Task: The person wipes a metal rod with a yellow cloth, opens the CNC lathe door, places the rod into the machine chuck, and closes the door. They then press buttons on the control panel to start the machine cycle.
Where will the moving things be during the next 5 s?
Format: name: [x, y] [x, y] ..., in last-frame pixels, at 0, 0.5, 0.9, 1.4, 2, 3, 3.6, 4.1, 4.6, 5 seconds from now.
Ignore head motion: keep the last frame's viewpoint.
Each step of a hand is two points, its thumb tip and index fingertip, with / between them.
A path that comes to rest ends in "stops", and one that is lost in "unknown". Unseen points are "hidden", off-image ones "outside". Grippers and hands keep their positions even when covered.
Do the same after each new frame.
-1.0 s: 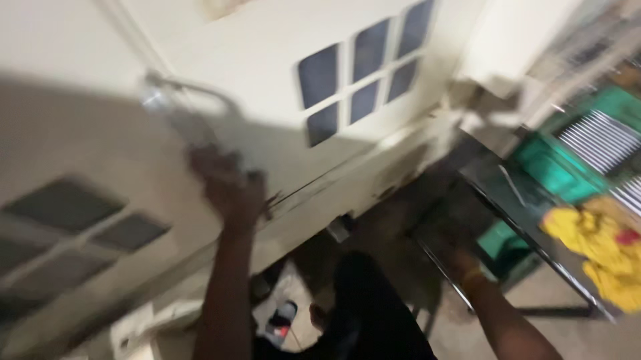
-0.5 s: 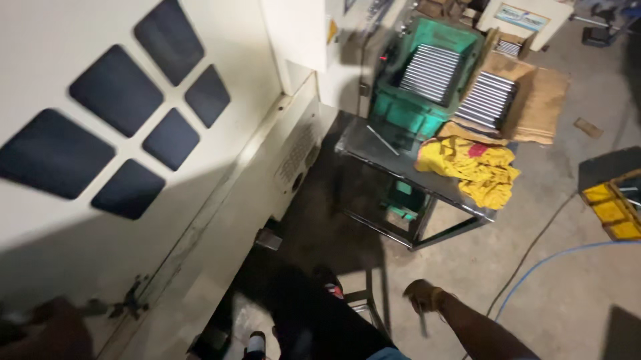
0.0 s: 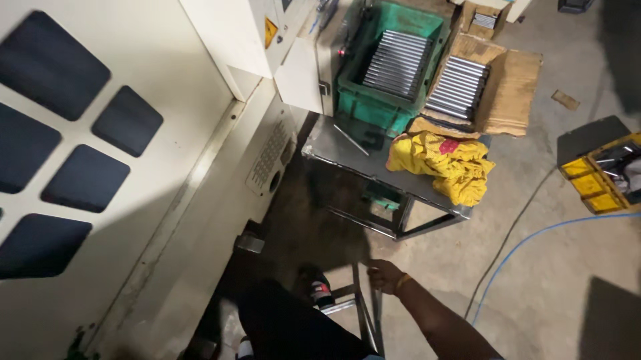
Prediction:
shiny metal rod: [379, 298] [375, 335] [375, 317] [373, 228] [344, 140] [353, 209] [341, 247] [330, 285] [336, 286] [350, 291]
shiny metal rod: [351, 140] [351, 140] [351, 140] [351, 140] [351, 140] [349, 204] [337, 247] [333, 283] [342, 286] [351, 294]
left hand: [144, 317]/[97, 347] [269, 304]/[241, 294] [291, 274]/[286, 243] [315, 258]/[326, 248] [319, 260]/[321, 255] [324, 258]/[329, 254] [294, 265]/[308, 263] [309, 267]/[326, 274] [342, 287]/[329, 258] [350, 278]/[350, 279]
right hand: [360, 256]/[359, 260] [358, 306]/[358, 311] [367, 273]/[360, 273] [359, 229]/[363, 232] [347, 147]/[355, 144] [349, 215]/[351, 208] [336, 254]/[331, 242] [338, 290]/[340, 286] [342, 294]/[347, 295] [352, 299]/[368, 310]

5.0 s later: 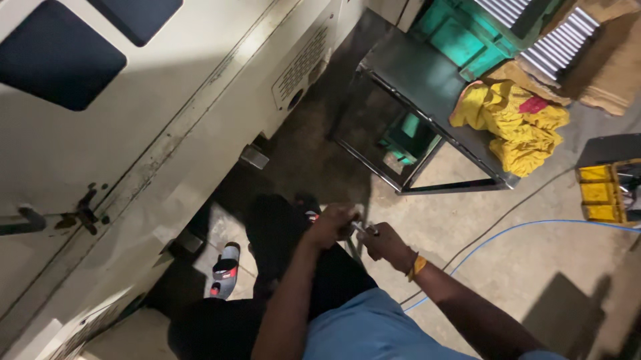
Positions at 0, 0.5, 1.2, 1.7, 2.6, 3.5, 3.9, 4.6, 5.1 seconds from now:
shiny metal rod: [359, 227] [381, 200] [342, 210] [342, 210] [343, 216] [424, 99] outside hidden hidden
shiny metal rod: [370, 229] [385, 199] [355, 204] [353, 203] [355, 215] [438, 97] outside hidden hidden
left hand: [363, 215]/[360, 216] [338, 183]/[345, 190] [332, 189]/[340, 196] [338, 213]/[338, 181] [335, 189]/[336, 202] [318, 190]/[333, 191] [308, 185]/[322, 183] [376, 163]/[407, 165] [377, 190]/[396, 195]
right hand: [359, 235]/[371, 249] [367, 212]/[379, 217] [353, 213]/[352, 219] [350, 212]/[352, 220] [332, 213]/[339, 221] [419, 101]/[419, 103] outside [455, 25]/[448, 17] [444, 24]/[422, 4]

